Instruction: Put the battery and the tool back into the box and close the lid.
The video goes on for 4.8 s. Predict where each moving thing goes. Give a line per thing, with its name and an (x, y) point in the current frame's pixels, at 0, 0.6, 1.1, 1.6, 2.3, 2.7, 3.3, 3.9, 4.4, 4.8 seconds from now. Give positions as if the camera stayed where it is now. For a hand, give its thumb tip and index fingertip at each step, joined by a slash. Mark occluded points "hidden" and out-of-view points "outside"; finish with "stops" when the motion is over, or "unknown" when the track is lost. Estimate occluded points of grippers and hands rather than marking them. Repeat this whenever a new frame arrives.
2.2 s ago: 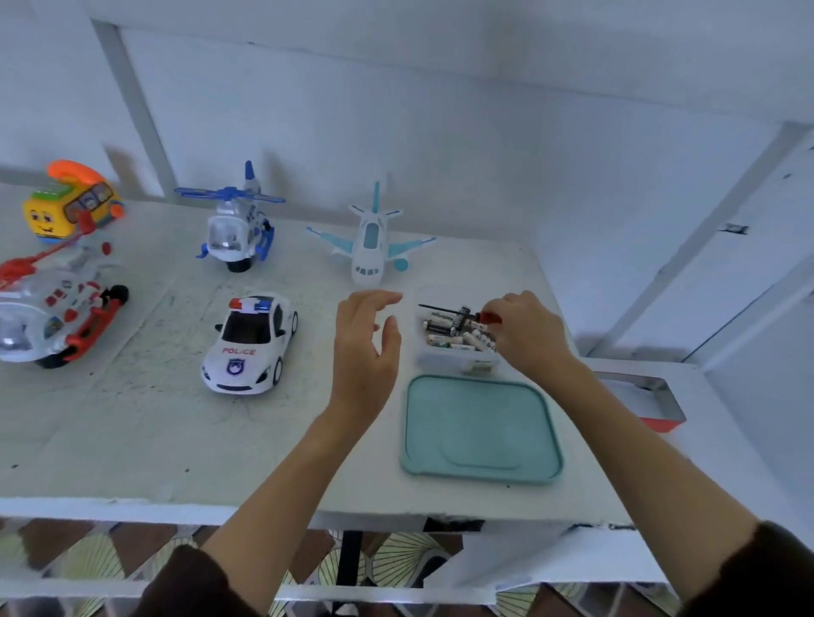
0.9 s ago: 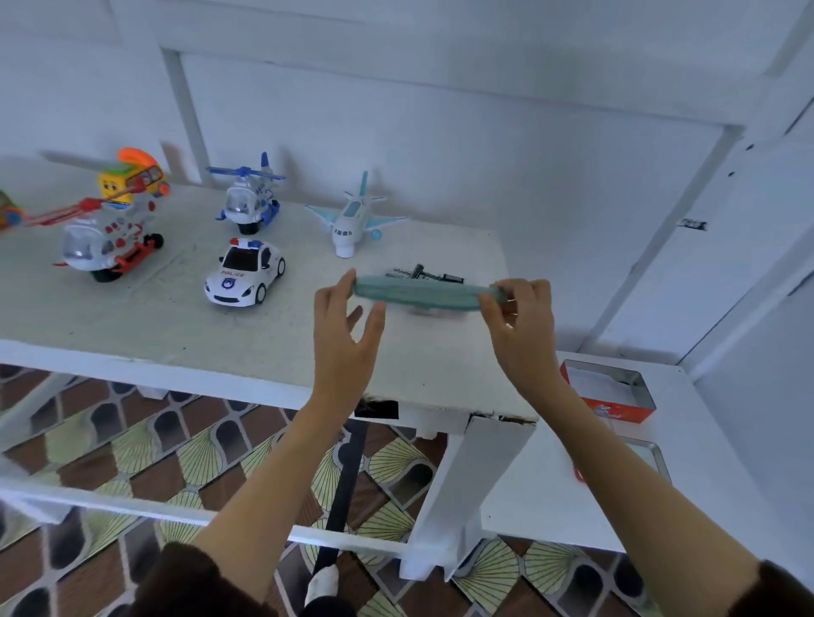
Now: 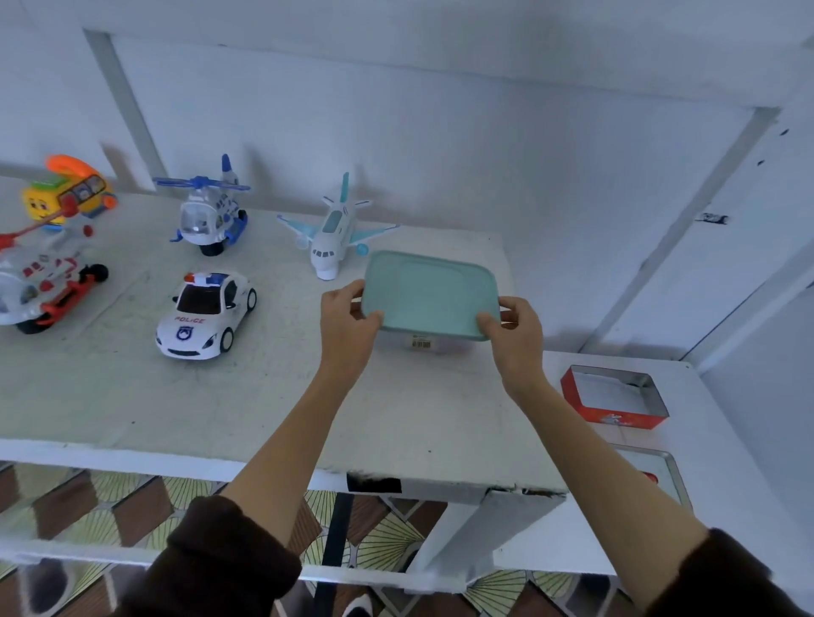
teal plastic lid: (430, 294) (425, 296) (421, 295) (421, 295) (417, 296) (415, 298) (422, 300) (471, 311) (759, 376) (739, 382)
clear plastic box of batteries: (429, 340) (429, 340) (429, 340) (429, 340) (417, 335) (416, 337) (421, 340) (466, 353) (743, 422) (732, 421)
left hand: (374, 312)/(366, 284) (364, 298)/(360, 278) (357, 301)/(353, 278) (371, 292)/(361, 263) (382, 282)/(369, 257) (400, 296)/(387, 261) (375, 290)/(383, 269) (423, 302)/(423, 272) (691, 364)/(682, 329) (689, 377)/(675, 348)
right hand: (483, 312)/(492, 301) (481, 307)/(488, 298) (478, 307)/(482, 301) (467, 295)/(483, 278) (450, 288)/(474, 266) (435, 290)/(451, 266) (474, 291)/(466, 277) (528, 315)/(521, 298) outside (792, 386)/(776, 369)

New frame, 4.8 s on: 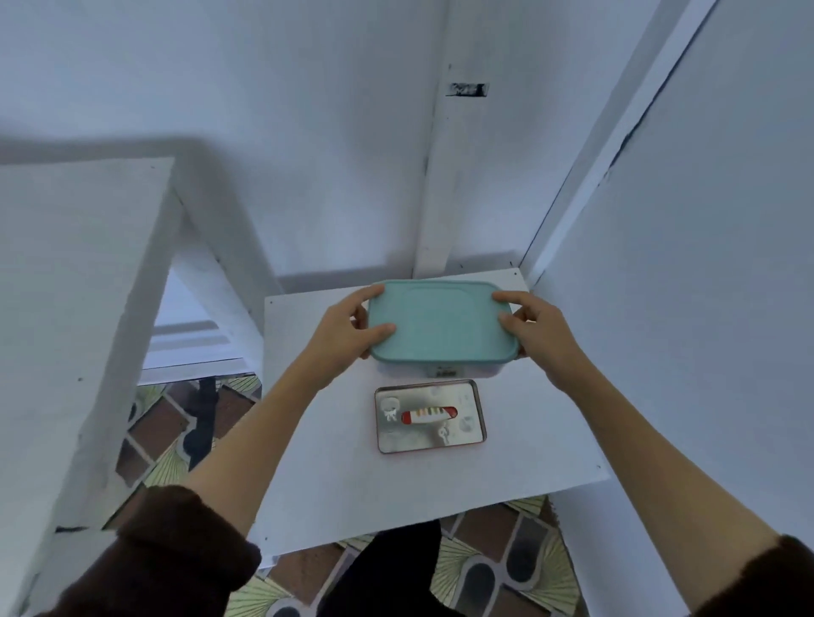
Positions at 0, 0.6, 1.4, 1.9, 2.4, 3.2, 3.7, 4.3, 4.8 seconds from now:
teal plastic lid: (443, 321) (417, 297) (417, 318) (419, 321) (419, 322) (418, 322) (418, 322) (418, 322) hidden
clear plastic box of batteries: (443, 368) (422, 333) hidden hidden hidden hidden hidden hidden hidden
red tin lid with rabbit print: (430, 416) (430, 416) (430, 416) (430, 416) (430, 416) (430, 416) (428, 412) (431, 362) (421, 324)
left hand: (389, 325)/(383, 286) (385, 305)/(377, 278) (385, 332)/(380, 302) (389, 334)/(381, 306) (391, 335)/(382, 304) (398, 380)/(375, 357) (398, 412)/(370, 393) (366, 346)/(382, 355) (375, 334)/(377, 330)
right hand: (505, 312)/(493, 293) (455, 300)/(448, 280) (452, 322)/(445, 303) (454, 319)/(447, 300) (449, 323)/(442, 304) (467, 370)/(461, 360) (467, 390)/(461, 376) (484, 339)/(473, 338) (461, 318)/(459, 314)

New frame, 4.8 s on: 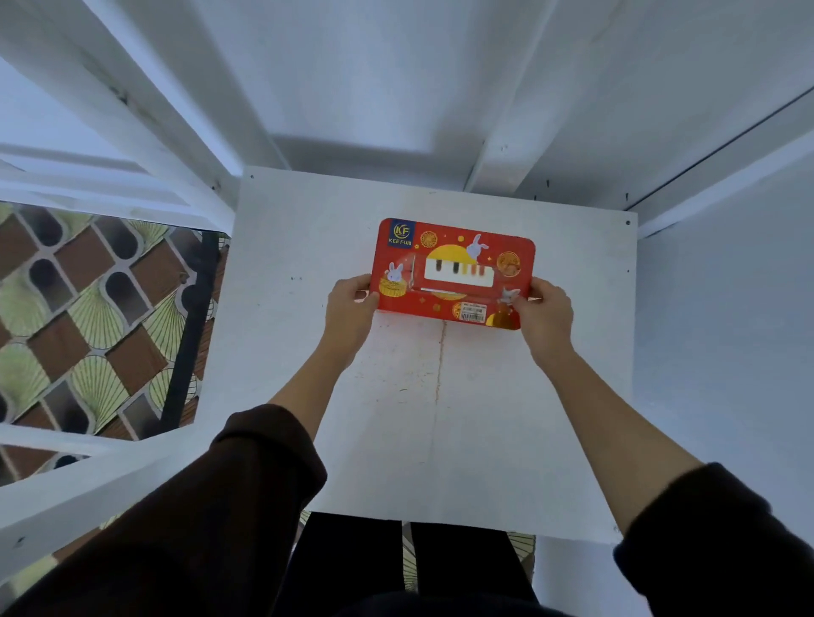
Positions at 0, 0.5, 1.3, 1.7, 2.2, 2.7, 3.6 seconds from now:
left hand: (373, 284)/(380, 274) (382, 280)/(371, 276) (379, 292)/(366, 283) (383, 243)/(382, 246) (383, 239)/(381, 245) (392, 230)/(390, 225) (389, 230)/(384, 225)
right hand: (516, 289)/(515, 279) (512, 284)/(523, 275) (511, 299)/(524, 280) (528, 248)/(506, 259) (525, 245)/(514, 260) (517, 231)/(503, 244) (521, 235)/(512, 243)

